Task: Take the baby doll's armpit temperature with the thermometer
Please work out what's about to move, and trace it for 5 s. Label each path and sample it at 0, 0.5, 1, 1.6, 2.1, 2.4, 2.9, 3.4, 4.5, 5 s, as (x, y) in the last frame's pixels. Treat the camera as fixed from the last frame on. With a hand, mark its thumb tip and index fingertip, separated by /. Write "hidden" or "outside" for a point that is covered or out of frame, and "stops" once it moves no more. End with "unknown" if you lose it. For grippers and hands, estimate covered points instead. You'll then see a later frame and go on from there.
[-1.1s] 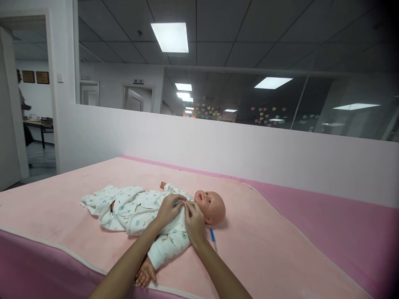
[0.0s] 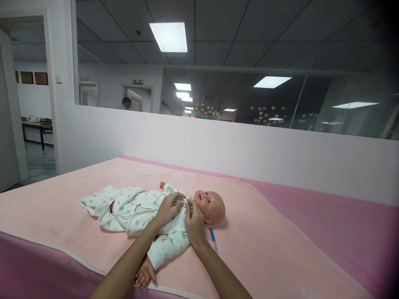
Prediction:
left hand: (183, 202)/(187, 199) (182, 202)/(184, 203) (177, 194)/(179, 189) (167, 200)/(170, 196) (167, 201)/(169, 202) (159, 204)/(161, 205) (162, 205)/(167, 203) (166, 206)/(171, 204) stops
right hand: (188, 205)/(185, 201) (188, 206)/(184, 204) (186, 206)/(183, 205) (190, 204)/(186, 205) (175, 204)/(171, 205) (174, 206)/(171, 204) (173, 205)/(172, 205) stops

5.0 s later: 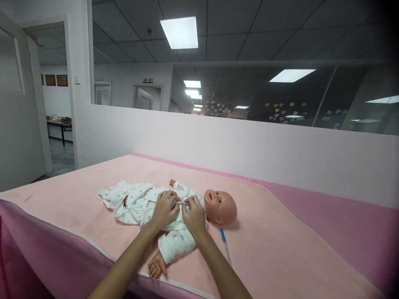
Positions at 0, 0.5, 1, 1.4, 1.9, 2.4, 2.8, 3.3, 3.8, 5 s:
left hand: (177, 203)/(181, 202) (177, 200)/(180, 203) (176, 198)/(179, 202) (174, 197)/(178, 199) (162, 203)/(167, 200) (162, 205)/(170, 200) (163, 205)/(168, 202) (162, 202)/(166, 202) (164, 203)/(169, 199) (157, 200)/(159, 199)
right hand: (186, 203)/(184, 205) (186, 201)/(182, 202) (183, 201)/(183, 201) (183, 202)/(182, 203) (165, 204)/(165, 202) (171, 202)/(170, 205) (171, 202)/(169, 205) (171, 200)/(169, 204) (172, 199)/(170, 199) (177, 199)/(172, 201)

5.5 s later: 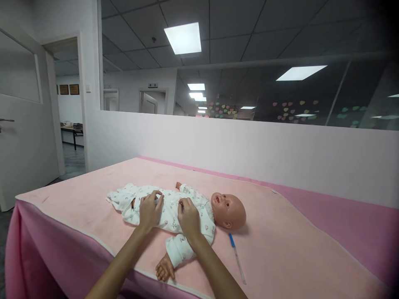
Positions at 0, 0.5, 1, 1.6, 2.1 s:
glass thermometer with blue tip: (237, 257) (237, 257) (221, 243) (243, 207) (261, 243)
left hand: (163, 196)/(164, 196) (174, 201)/(176, 204) (199, 225)/(203, 217) (188, 207)/(190, 201) (182, 200)/(184, 196)
right hand: (183, 203)/(178, 205) (236, 263)/(241, 259) (241, 252)/(231, 248) (260, 213)/(251, 223) (285, 241)/(281, 260)

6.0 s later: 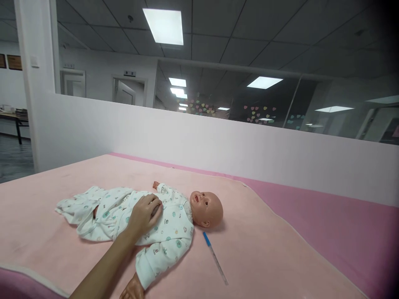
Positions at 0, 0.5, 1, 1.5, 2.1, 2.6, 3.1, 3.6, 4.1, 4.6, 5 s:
left hand: (159, 205)/(161, 207) (159, 204)/(161, 206) (181, 203)/(183, 203) (174, 203)/(177, 209) (180, 207)/(183, 207) (179, 206)/(181, 208) (178, 202)/(181, 205) (178, 206)/(183, 202) (176, 204)/(179, 203) (158, 195)/(161, 200) (164, 208)/(166, 208)

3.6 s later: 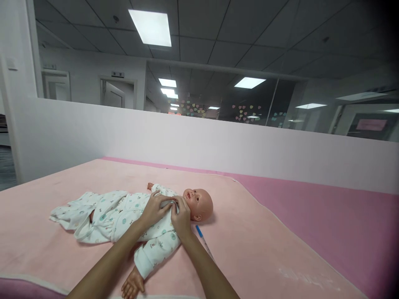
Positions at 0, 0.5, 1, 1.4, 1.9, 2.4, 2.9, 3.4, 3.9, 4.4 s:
left hand: (172, 203)/(176, 200) (170, 202)/(173, 201) (153, 194)/(156, 199) (159, 206)/(160, 206) (159, 205)/(159, 207) (159, 208)/(160, 205) (154, 205)/(157, 202) (140, 207)/(145, 207) (141, 207)/(143, 208) (142, 209)/(143, 207)
right hand: (176, 204)/(171, 200) (176, 204)/(169, 196) (175, 205)/(169, 199) (165, 206)/(162, 204) stops

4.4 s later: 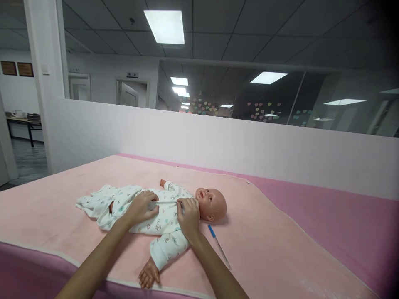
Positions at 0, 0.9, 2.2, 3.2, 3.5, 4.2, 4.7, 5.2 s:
glass thermometer with blue tip: (219, 247) (219, 247) (186, 201) hidden hidden hidden hidden hidden
left hand: (156, 205)/(157, 203) (155, 198)/(159, 198) (177, 184)/(180, 190) (176, 187)/(178, 188) (177, 189)/(177, 185) (180, 195)/(179, 191) (180, 198)/(178, 186) (179, 197)/(177, 188)
right hand: (180, 202)/(177, 204) (183, 203)/(178, 204) (193, 198)/(189, 203) (186, 201)/(181, 202) (187, 200)/(181, 200) (188, 198)/(184, 197) (199, 202)/(192, 200) (220, 191)/(213, 196)

